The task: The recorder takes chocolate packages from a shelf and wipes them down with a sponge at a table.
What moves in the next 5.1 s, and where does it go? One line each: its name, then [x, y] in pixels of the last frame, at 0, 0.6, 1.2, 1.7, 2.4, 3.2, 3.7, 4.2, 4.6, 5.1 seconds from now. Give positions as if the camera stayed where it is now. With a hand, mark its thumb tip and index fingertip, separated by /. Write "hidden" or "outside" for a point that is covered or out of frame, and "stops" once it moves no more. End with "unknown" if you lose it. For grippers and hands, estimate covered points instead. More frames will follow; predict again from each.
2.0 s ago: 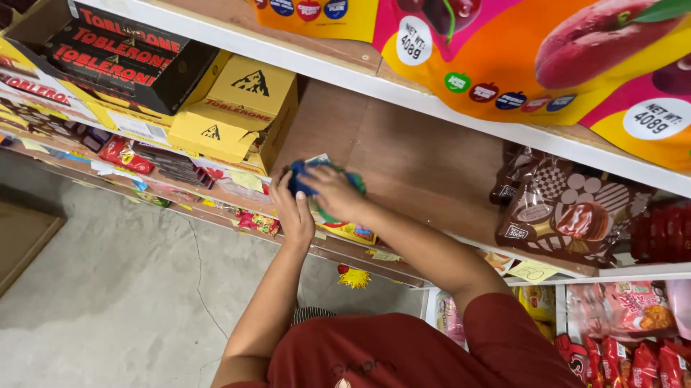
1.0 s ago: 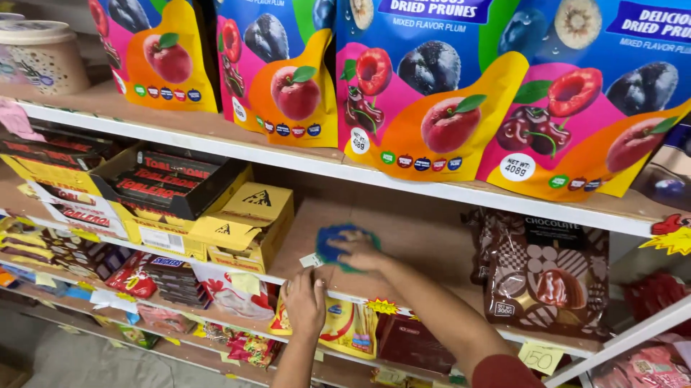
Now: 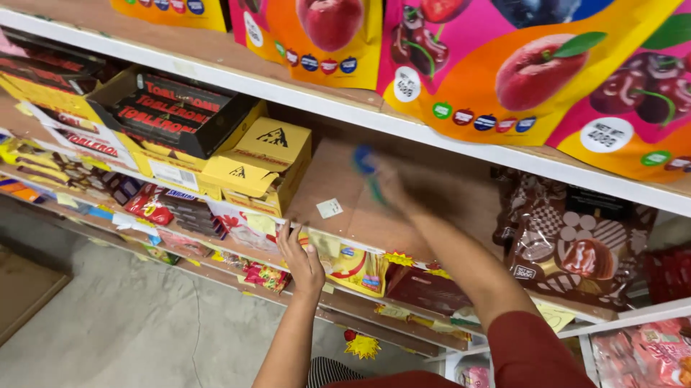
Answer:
blue and green cleaning cloth: [370, 174] [319, 220] [385, 222] [423, 223] [336, 208] [159, 298] outside outside outside outside
left hand: [311, 243]/[299, 224] [312, 241]/[298, 219] [357, 246]/[346, 221] [352, 254]/[339, 228] [310, 266]/[293, 245] [134, 314]/[142, 311] outside outside outside outside
right hand: [371, 172]/[367, 158] [317, 230]/[306, 213] [376, 238]/[366, 219] [408, 236]/[407, 218] [337, 228]/[334, 207] [172, 268]/[150, 283] [27, 362]/[14, 386] outside outside outside

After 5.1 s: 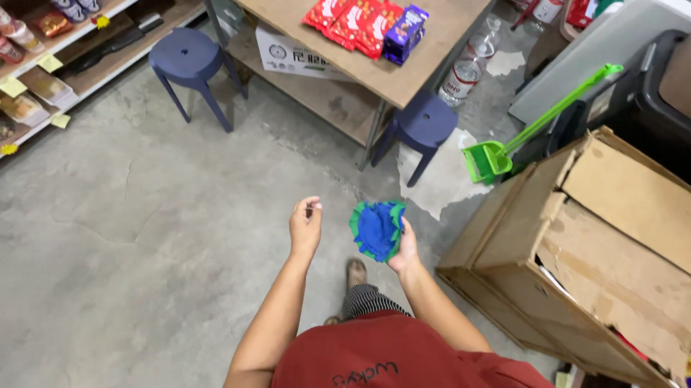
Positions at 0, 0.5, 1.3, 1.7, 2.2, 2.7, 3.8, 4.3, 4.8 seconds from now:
blue and green cleaning cloth: [377, 230] [352, 130] [329, 46] [305, 33] [304, 12] [284, 40] [279, 33] [286, 24] [279, 34]
red Maltesers biscuit pack: [327, 9] [327, 9] [327, 9] [304, 22] [291, 26] [291, 31] [291, 34] [290, 23] [285, 40]
left hand: [318, 207]/[316, 201] [294, 97]/[294, 94] [290, 34]/[285, 28] [292, 40]/[293, 29] [283, 44]/[285, 36] [282, 40]/[287, 35] [296, 22]/[298, 24] [287, 12]/[286, 15] [283, 32]/[279, 35]
right hand: [398, 214]/[376, 210] [370, 117]/[352, 116] [338, 41]/[341, 40] [289, 45]/[300, 29] [290, 20]/[303, 4] [272, 38]/[285, 35] [273, 30]/[289, 19] [283, 17]/[297, 10] [263, 31]/[293, 24]

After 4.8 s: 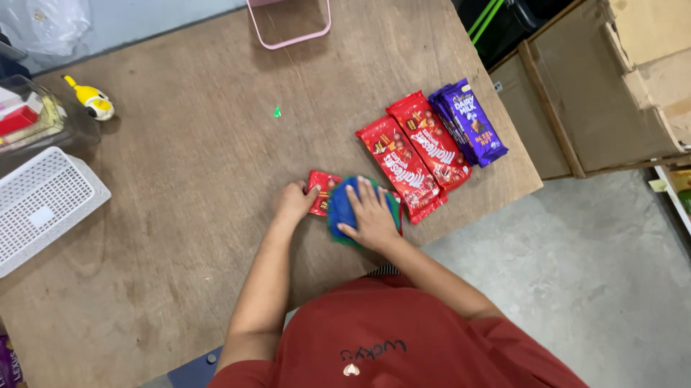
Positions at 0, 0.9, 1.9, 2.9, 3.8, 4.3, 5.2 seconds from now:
blue and green cleaning cloth: [363, 211] [374, 203] [374, 209] [408, 150] [367, 202] [324, 196] [360, 205]
red Maltesers biscuit pack: [354, 202] [351, 201] [348, 201] [338, 203] [332, 202] [343, 205] [327, 196]
left hand: [317, 188]/[305, 191] [314, 194]/[304, 197] [308, 193]/[291, 178] [306, 187]/[300, 192] [282, 188]/[282, 188] [290, 193]/[294, 190] [282, 175]/[281, 173]
right hand: [339, 225]/[354, 183] [357, 196]/[371, 168] [359, 228]/[352, 192] [409, 147]/[406, 143] [349, 210]/[354, 178] [304, 208]/[298, 177] [352, 209]/[357, 188]

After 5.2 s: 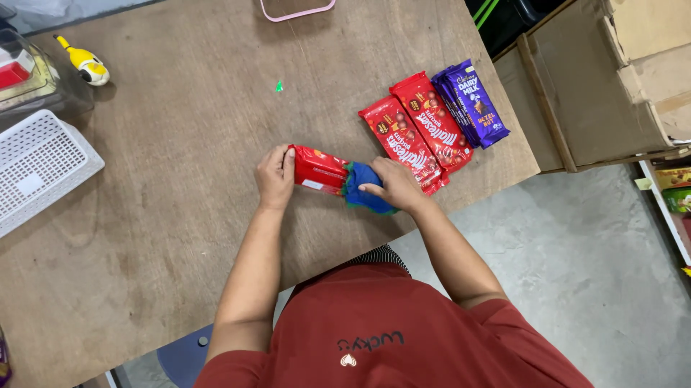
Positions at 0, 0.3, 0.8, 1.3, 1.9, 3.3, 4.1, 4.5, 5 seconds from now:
blue and green cleaning cloth: [369, 186] [376, 178] [377, 195] [321, 172] [339, 158] [323, 155] [354, 161] [332, 172] [367, 178]
red Maltesers biscuit pack: [337, 175] [342, 160] [341, 176] [347, 173] [342, 162] [345, 159] [338, 160] [342, 158] [341, 165]
left hand: [292, 150]/[290, 148] [293, 159]/[299, 158] [294, 170]/[286, 166] [294, 171]/[287, 162] [291, 154]/[288, 162] [289, 156]/[287, 161] [285, 154]/[283, 165] [292, 154]/[286, 162] [293, 149]/[289, 151]
right hand: [360, 190]/[367, 169] [375, 187]/[372, 172] [373, 191]/[372, 175] [304, 187]/[310, 146] [314, 170]/[325, 132] [299, 163]/[301, 128] [330, 165]/[336, 131] [307, 182]/[311, 146] [344, 174]/[358, 143]

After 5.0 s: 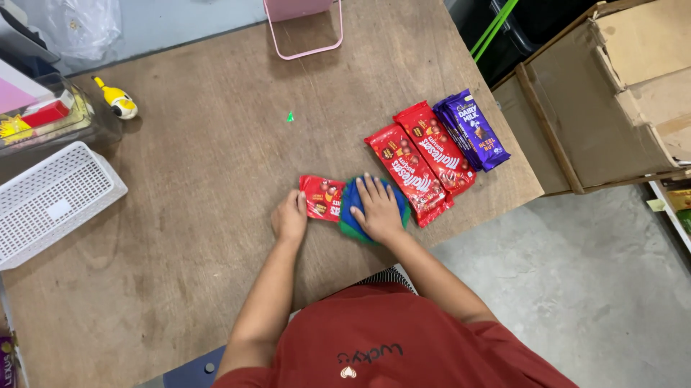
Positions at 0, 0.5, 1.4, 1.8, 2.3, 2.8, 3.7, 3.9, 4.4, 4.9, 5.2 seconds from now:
blue and green cleaning cloth: [374, 209] [370, 239] [334, 212] [349, 248] [328, 196] [341, 214] [338, 194] [338, 195] [355, 249] [413, 206] [400, 213]
red Maltesers biscuit pack: [348, 202] [331, 232] [328, 248] [336, 250] [331, 248] [341, 239] [347, 240] [347, 241] [347, 235] [333, 246] [310, 241]
left hand: [302, 193]/[299, 196] [301, 191]/[292, 185] [326, 237]/[295, 211] [325, 233]/[312, 205] [331, 249]/[305, 217] [324, 243]/[306, 215] [328, 243]/[310, 218] [327, 243]/[311, 219] [321, 251]/[311, 220] [352, 247]/[354, 229] [324, 236]/[324, 215]
right hand: [352, 208]/[361, 179] [375, 233]/[377, 221] [311, 222]/[308, 189] [350, 277]/[347, 246] [314, 201]/[315, 170] [330, 232]/[328, 201] [325, 207]/[332, 183] [326, 207]/[328, 176] [352, 263]/[348, 248] [418, 205]/[417, 201] [408, 210]/[407, 205]

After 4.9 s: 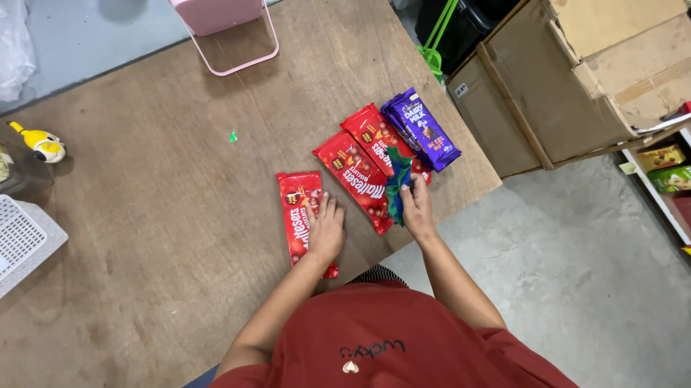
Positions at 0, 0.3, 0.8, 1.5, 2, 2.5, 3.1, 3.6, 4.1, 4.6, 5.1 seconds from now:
blue and green cleaning cloth: [398, 185] [386, 193] [361, 198] [358, 211] [358, 188] [351, 193] [343, 156] [363, 218] [352, 162] [359, 202] [349, 179]
red Maltesers biscuit pack: [306, 224] [284, 219] stops
red Maltesers biscuit pack: [357, 180] [357, 180] [346, 183] [344, 190] [348, 191] [340, 188] [341, 192] [350, 191] [353, 190] [353, 182] [354, 180]
left hand: [338, 227]/[341, 209] [311, 216]/[311, 195] [349, 210]/[334, 183] [333, 205]/[320, 178] [333, 206]/[334, 192] [329, 207]/[330, 195] [333, 204]/[330, 193] [331, 199]/[332, 190] [334, 201]/[332, 191] [323, 192]/[331, 190] [320, 189]/[329, 188]
right hand: [404, 185]/[403, 180] [395, 189]/[394, 185] [370, 197]/[374, 185] [363, 209]/[361, 201] [346, 204]/[343, 175] [342, 212]/[337, 182] [332, 169]/[332, 140] [352, 239]/[347, 209] [334, 173]/[339, 140] [342, 217]/[338, 184] [331, 189]/[335, 155]

